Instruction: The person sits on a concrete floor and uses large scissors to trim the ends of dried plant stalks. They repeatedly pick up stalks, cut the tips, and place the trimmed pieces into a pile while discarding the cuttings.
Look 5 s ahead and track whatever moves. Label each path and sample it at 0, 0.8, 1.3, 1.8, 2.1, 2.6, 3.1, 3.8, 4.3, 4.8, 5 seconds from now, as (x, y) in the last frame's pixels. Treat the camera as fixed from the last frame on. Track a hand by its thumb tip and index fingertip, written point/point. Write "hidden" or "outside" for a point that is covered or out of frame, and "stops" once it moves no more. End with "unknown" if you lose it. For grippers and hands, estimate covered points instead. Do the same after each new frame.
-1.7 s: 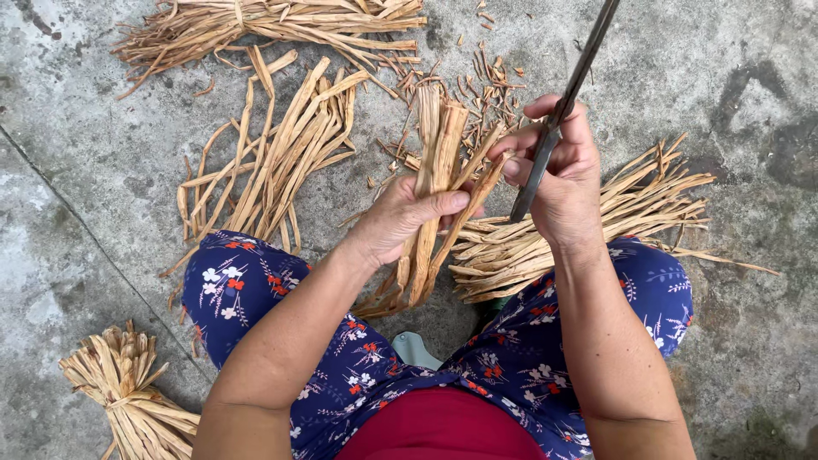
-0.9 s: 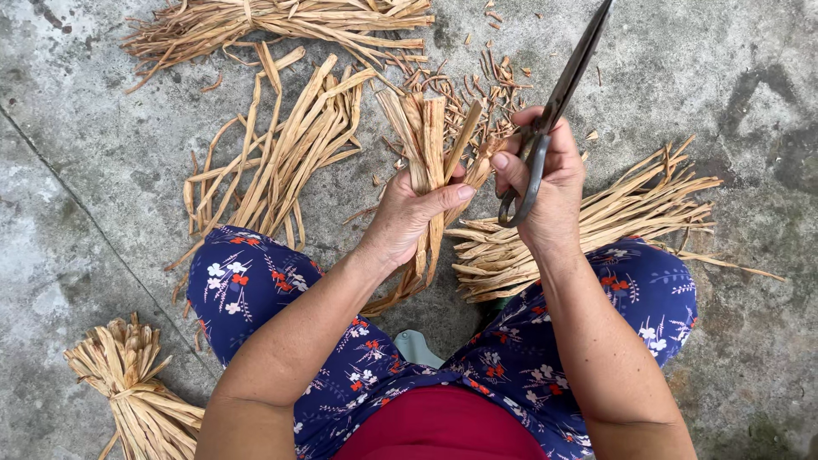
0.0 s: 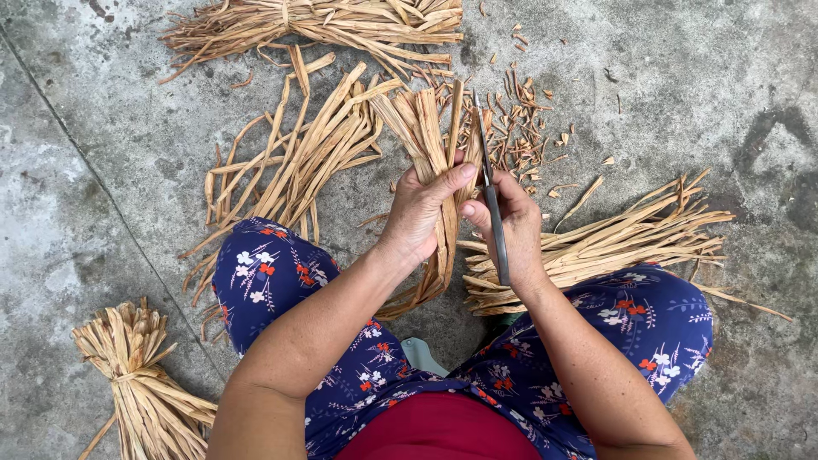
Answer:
large metal scissors: (487, 172) (525, 159) (593, 149) (573, 150) (571, 157) (570, 161) (496, 190) (508, 175) (558, 169) (593, 158) (594, 160)
thin bunch of dried stalks: (442, 185) (481, 172) (469, 206) (475, 207) (480, 198) (465, 210) (445, 198) (448, 200) (482, 208) (462, 215) (459, 219)
left hand: (464, 172)/(463, 159) (510, 162)/(508, 151) (500, 204)/(496, 191) (503, 211)/(508, 202) (506, 218)/(498, 194) (495, 210)/(490, 192) (468, 183)/(471, 180) (471, 183)/(477, 183) (510, 221)/(509, 186) (490, 203)/(504, 192) (500, 224)/(503, 210)
right hand: (458, 206)/(471, 178) (508, 171)/(508, 178) (529, 169)/(561, 142) (513, 176)/(543, 148) (511, 186)/(551, 152) (508, 189)/(542, 158) (457, 221)/(495, 173) (472, 204)/(488, 189) (500, 191)/(536, 161) (536, 188)/(554, 156) (535, 185)/(554, 155)

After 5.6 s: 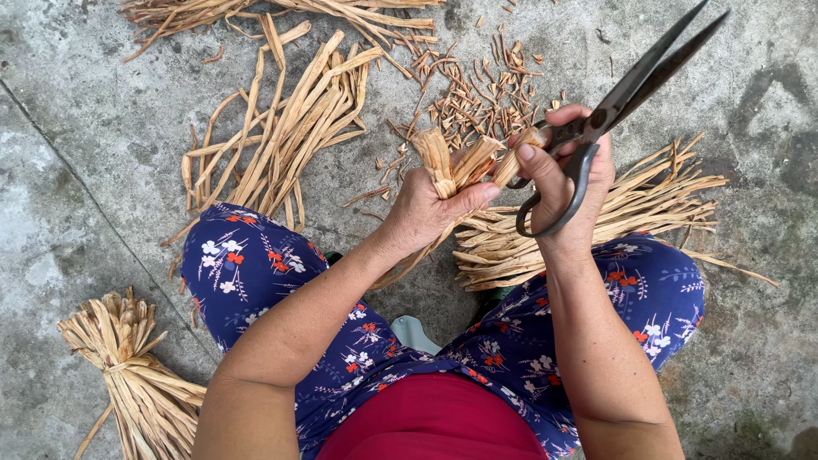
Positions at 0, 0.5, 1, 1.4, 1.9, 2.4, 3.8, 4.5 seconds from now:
large metal scissors: (596, 124) (489, 158) (474, 159) (495, 142) (521, 139) (548, 133) (466, 165) (499, 145)
thin bunch of dried stalks: (454, 192) (420, 173) (423, 174) (431, 173) (462, 170) (432, 172) (416, 170) (447, 166)
left hand: (495, 191)/(493, 167) (446, 148)/(447, 139) (450, 151)/(450, 150) (458, 162)/(459, 163) (485, 186)/(463, 155) (464, 176)/(464, 157) (440, 143)/(440, 146) (461, 161)/(467, 128)
right hand: (519, 145)/(555, 115) (448, 191)/(478, 138) (438, 192)/(466, 163) (459, 168)/(476, 160) (464, 166)/(504, 132) (487, 161)/(512, 134) (435, 194)/(457, 168) (443, 189)/(468, 156)

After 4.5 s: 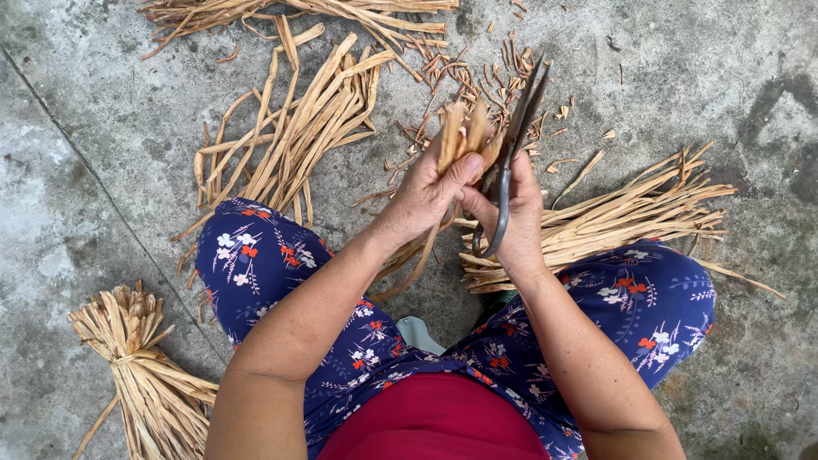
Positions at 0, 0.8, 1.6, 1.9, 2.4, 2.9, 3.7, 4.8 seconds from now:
large metal scissors: (510, 147) (510, 139) (519, 140) (602, 120) (653, 147) (538, 189) (526, 123) (562, 121)
thin bunch of dried stalks: (458, 166) (467, 172) (482, 171) (498, 160) (414, 130) (309, 111) (371, 100) (394, 110)
left hand: (473, 161)/(478, 130) (485, 177)/(482, 131) (487, 205)/(487, 170) (507, 187)/(481, 151) (359, 82)/(380, 77) outside (381, 113)/(407, 123) (385, 123)/(413, 140)
right hand: (454, 189)/(479, 157) (472, 191)/(494, 136) (475, 186)/(512, 125) (527, 134)/(568, 103) (580, 156)/(613, 124) (510, 188)/(515, 183) (501, 180)/(531, 105) (530, 170)/(552, 112)

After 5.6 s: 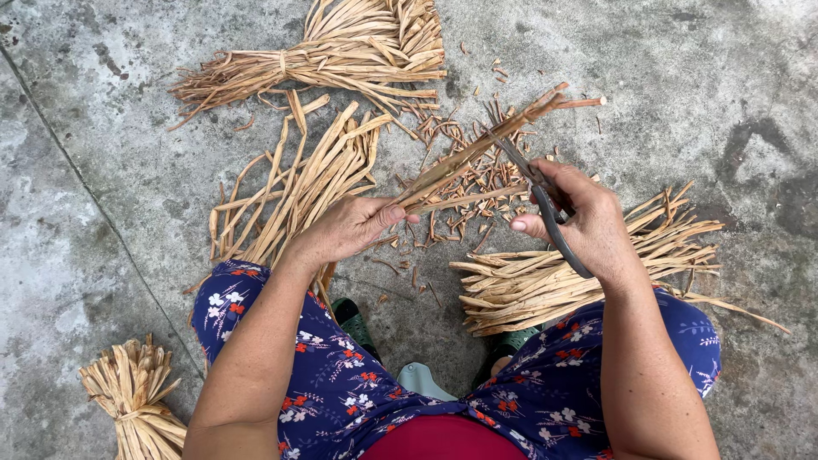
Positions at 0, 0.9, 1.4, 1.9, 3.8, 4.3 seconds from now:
large metal scissors: (534, 179) (545, 180) (544, 158) (451, 206) hidden (812, 297)
thin bunch of dried stalks: (409, 198) (402, 194) (384, 170) (427, 189) hidden hidden
left hand: (403, 211)/(413, 220) (398, 206)/(408, 211) (396, 179)/(414, 187) (428, 166)/(421, 140) (451, 236)/(440, 218) (340, 222)/(318, 202)
right hand: (510, 227)/(534, 167) (514, 225)/(531, 172) (500, 196)/(516, 169) (423, 232)/(437, 203) unknown

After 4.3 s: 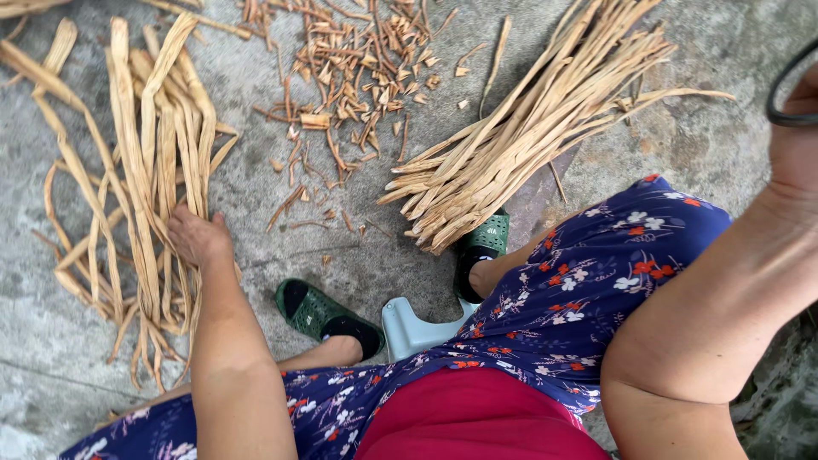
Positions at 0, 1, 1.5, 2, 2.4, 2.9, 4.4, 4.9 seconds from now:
large metal scissors: (795, 87) (754, 48) (712, 9) (379, 148) (407, 94) (397, 170) (492, 148) (471, 134)
bunch of wide dried stalks: (173, 179) (149, 190) (70, 222) (155, 201) (353, 194) (340, 224) (319, 271) (324, 272)
left hand: (221, 209)/(175, 200) (156, 189)/(134, 169) (74, 214)/(48, 197) (188, 213)/(169, 201) (354, 274)/(329, 252) (308, 309)/(273, 153) (364, 249)/(376, 209) (371, 258)/(377, 232)

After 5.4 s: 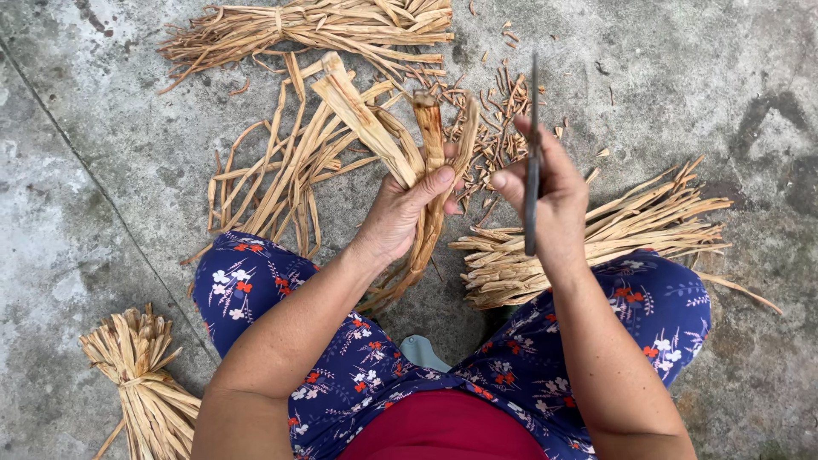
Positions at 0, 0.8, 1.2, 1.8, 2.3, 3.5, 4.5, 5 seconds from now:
large metal scissors: (533, 153) (568, 157) (532, 158) (478, 179) (521, 152) (550, 147) (464, 181) (486, 163)
bunch of wide dried stalks: (424, 179) (441, 193) (422, 177) (420, 182) (427, 187) (434, 191) (411, 181) (420, 187)
left hand: (445, 174)/(456, 154) (469, 197)/(479, 188) (445, 174)/(451, 161) (445, 176)/(448, 166) (454, 181)/(459, 173) (465, 195)/(470, 180) (437, 167)/(437, 161) (449, 178)/(450, 172)
right hand: (490, 175)/(522, 120) (503, 175)/(541, 132) (479, 182)/(515, 134) (441, 202)/(464, 169) (480, 177)/(489, 166) (500, 170)/(516, 134) (431, 210)/(452, 168) (457, 182)/(461, 183)

